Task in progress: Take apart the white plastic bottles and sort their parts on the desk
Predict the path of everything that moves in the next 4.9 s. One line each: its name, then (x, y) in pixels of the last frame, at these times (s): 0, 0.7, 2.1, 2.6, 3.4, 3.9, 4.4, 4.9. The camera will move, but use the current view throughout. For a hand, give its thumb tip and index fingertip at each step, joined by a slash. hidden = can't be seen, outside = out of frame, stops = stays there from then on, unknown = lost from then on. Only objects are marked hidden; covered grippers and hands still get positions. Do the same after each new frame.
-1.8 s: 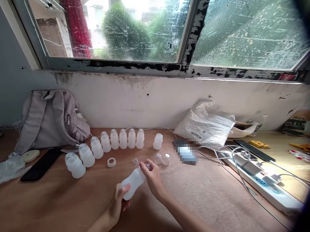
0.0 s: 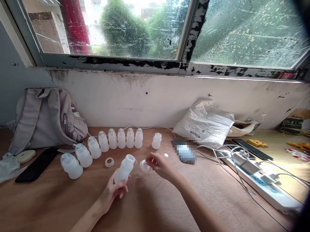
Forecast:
white plastic bottle body: (124, 170) (127, 171) (159, 143) (161, 141) stops
white screw ring: (144, 166) (142, 178) (142, 178) (141, 177) (128, 183) (129, 180) (125, 172) (121, 164)
clear silicone nipple: (146, 164) (142, 176) (142, 176) (142, 175) (130, 181) (132, 178) (140, 165) (142, 163)
left hand: (126, 180)/(128, 175) (129, 182)/(119, 165) (125, 181)/(123, 166) (127, 184)/(130, 172) (130, 188)/(131, 179) (130, 186)/(130, 178) (122, 177)/(123, 167) (120, 176)/(122, 168)
right hand: (148, 162)/(148, 164) (140, 165)/(140, 169) (160, 137)/(155, 137) (141, 182)/(140, 172) (130, 181)/(130, 182) (128, 181)/(134, 181) (139, 167)/(141, 164) (143, 166)/(142, 158)

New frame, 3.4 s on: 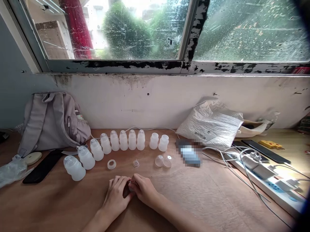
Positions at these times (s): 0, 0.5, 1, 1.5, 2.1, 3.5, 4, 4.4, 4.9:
white plastic bottle body: (140, 142) (140, 142) (140, 142) (140, 142) (140, 142) (142, 145) (139, 194) (141, 198) (142, 197)
clear dome cap: (141, 133) (141, 133) (141, 133) (141, 133) (141, 133) (149, 143) (157, 186) (160, 185) (161, 183)
white screw ring: (130, 186) (131, 183) (126, 175) (123, 166) (121, 164) stops
white screw ring: (141, 136) (141, 136) (141, 136) (141, 136) (141, 136) (147, 143) (152, 187) (154, 188) (155, 187)
clear silicone nipple: (131, 184) (133, 181) (142, 167) (144, 165) (144, 164) stops
left hand: (131, 191)/(133, 182) (131, 189)/(132, 181) (124, 179)/(124, 170) (122, 178)/(124, 170) (119, 177)/(120, 168) (122, 179)/(124, 167) (138, 206)/(139, 183) (141, 206)/(143, 185) (141, 206)/(143, 185)
right hand: (132, 183)/(132, 185) (129, 184)/(136, 184) (141, 169)/(143, 166) (145, 168)/(144, 160) (144, 164)/(144, 163) (143, 146)/(145, 138) (156, 182)/(153, 179) (158, 182)/(156, 179) (159, 180)/(158, 178)

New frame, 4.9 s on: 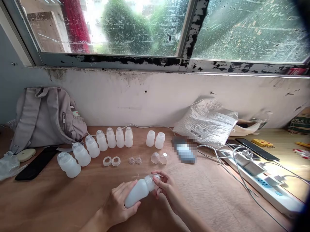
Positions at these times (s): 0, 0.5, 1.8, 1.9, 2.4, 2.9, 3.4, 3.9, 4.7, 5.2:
white plastic bottle body: (137, 193) (137, 193) (127, 183) (127, 182) (127, 182) (129, 186) (123, 198) (117, 193) (124, 190) (118, 167)
clear dome cap: (155, 180) (156, 180) (176, 166) (178, 166) (173, 160) stops
white screw ring: (150, 183) (150, 183) (139, 176) (138, 175) (139, 176) (140, 174) (132, 177) (127, 174) (135, 171) (141, 179)
clear silicone nipple: (155, 180) (156, 180) (144, 174) (143, 173) (144, 174) (144, 172) (135, 170) (132, 165) (138, 165) (142, 175)
left hand: (136, 202)/(138, 181) (136, 202)/(139, 181) (123, 188)/(129, 177) (122, 187)/(128, 176) (124, 187)/(129, 175) (131, 194)/(130, 174) (115, 199)/(132, 200) (109, 197)/(126, 197) (121, 199)/(133, 190) (119, 173)/(121, 168)
right hand: (154, 177)/(153, 174) (154, 176)/(154, 174) (173, 163)/(177, 159) (173, 162)/(179, 157) (172, 162)/(175, 153) (136, 174)/(139, 171) (123, 176)/(130, 176) (137, 157)/(137, 160) (138, 164)/(140, 166) (143, 175)/(141, 174)

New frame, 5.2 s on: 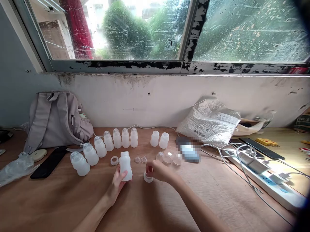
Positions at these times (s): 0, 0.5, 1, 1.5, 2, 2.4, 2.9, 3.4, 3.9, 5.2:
white plastic bottle body: (125, 166) (133, 161) (147, 137) stops
white screw ring: (148, 177) (144, 173) (144, 173) (144, 173) (145, 173) (143, 174) (145, 173) (146, 174) (140, 171) (127, 160)
clear silicone nipple: (149, 173) (144, 171) (144, 171) (144, 171) (145, 171) (144, 173) (146, 172) (148, 173) (150, 171) (150, 160)
left hand: (128, 171)/(129, 166) (130, 176)/(125, 160) (124, 170)/(124, 159) (122, 169)/(120, 159) (123, 169)/(120, 157) (139, 182)/(139, 168) (148, 177)/(148, 169) (150, 179)/(147, 169) (143, 176)/(141, 166) (126, 164)/(125, 156)
right hand: (149, 174)/(147, 173) (142, 159)/(142, 158) (147, 136)/(147, 135) (148, 136)/(148, 134) (141, 176)/(141, 170) (143, 176)/(142, 171) (149, 174)/(147, 170) (152, 173)/(148, 171) (154, 173)/(149, 167) (151, 161)/(149, 157)

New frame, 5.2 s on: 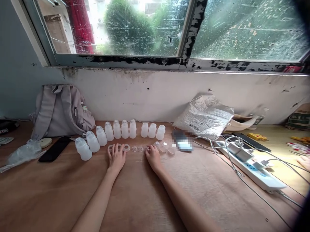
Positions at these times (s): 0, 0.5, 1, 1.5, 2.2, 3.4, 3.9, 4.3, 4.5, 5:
white plastic bottle body: (133, 131) (133, 131) (133, 131) (134, 132) (144, 167) (144, 168) (135, 178) (131, 161) (131, 159) (148, 173)
clear dome cap: (133, 122) (133, 122) (133, 122) (137, 123) (158, 164) (160, 165) (171, 152) (160, 155) stops
white screw ring with nipple: (133, 126) (133, 126) (133, 126) (136, 127) (154, 164) (154, 166) (147, 167) (135, 148) (133, 145) (157, 166)
left hand: (125, 151)/(124, 145) (126, 153)/(126, 146) (125, 152)/(125, 146) (122, 150)/(125, 145) (144, 170)/(143, 159) (146, 176)/(144, 168) (139, 174)/(144, 182) (133, 154)/(139, 158) (133, 153)/(136, 155) (154, 179)/(151, 171)
right hand: (148, 150)/(146, 146) (150, 151)/(149, 146) (150, 136)/(147, 131) (133, 128)/(134, 123) (153, 158)/(156, 164) (158, 157)/(161, 167) (168, 148)/(167, 152) (156, 153)/(160, 149) (159, 151)/(161, 147) (151, 162)/(157, 168)

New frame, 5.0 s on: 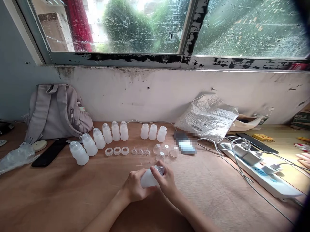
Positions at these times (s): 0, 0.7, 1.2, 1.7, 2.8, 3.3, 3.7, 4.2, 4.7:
white plastic bottle body: (148, 179) (142, 181) (140, 180) (128, 153) (135, 129) (135, 132) stops
white screw ring with nipple: (158, 171) (152, 164) (156, 161) (141, 173) stops
left hand: (155, 187)/(152, 177) (145, 173)/(152, 182) (141, 169)/(151, 181) (129, 155)/(129, 149) (131, 161)/(133, 157) (130, 160)/(132, 157) (127, 159)/(129, 152) (126, 159)/(127, 151) (130, 160)/(130, 152)
right hand: (151, 167)/(158, 174) (160, 158)/(158, 161) (163, 156)/(161, 158) (147, 169)/(146, 164) (137, 124)/(137, 124) (137, 127)/(137, 127) (131, 140)/(133, 140) (134, 153)/(136, 154) (134, 149)/(135, 150)

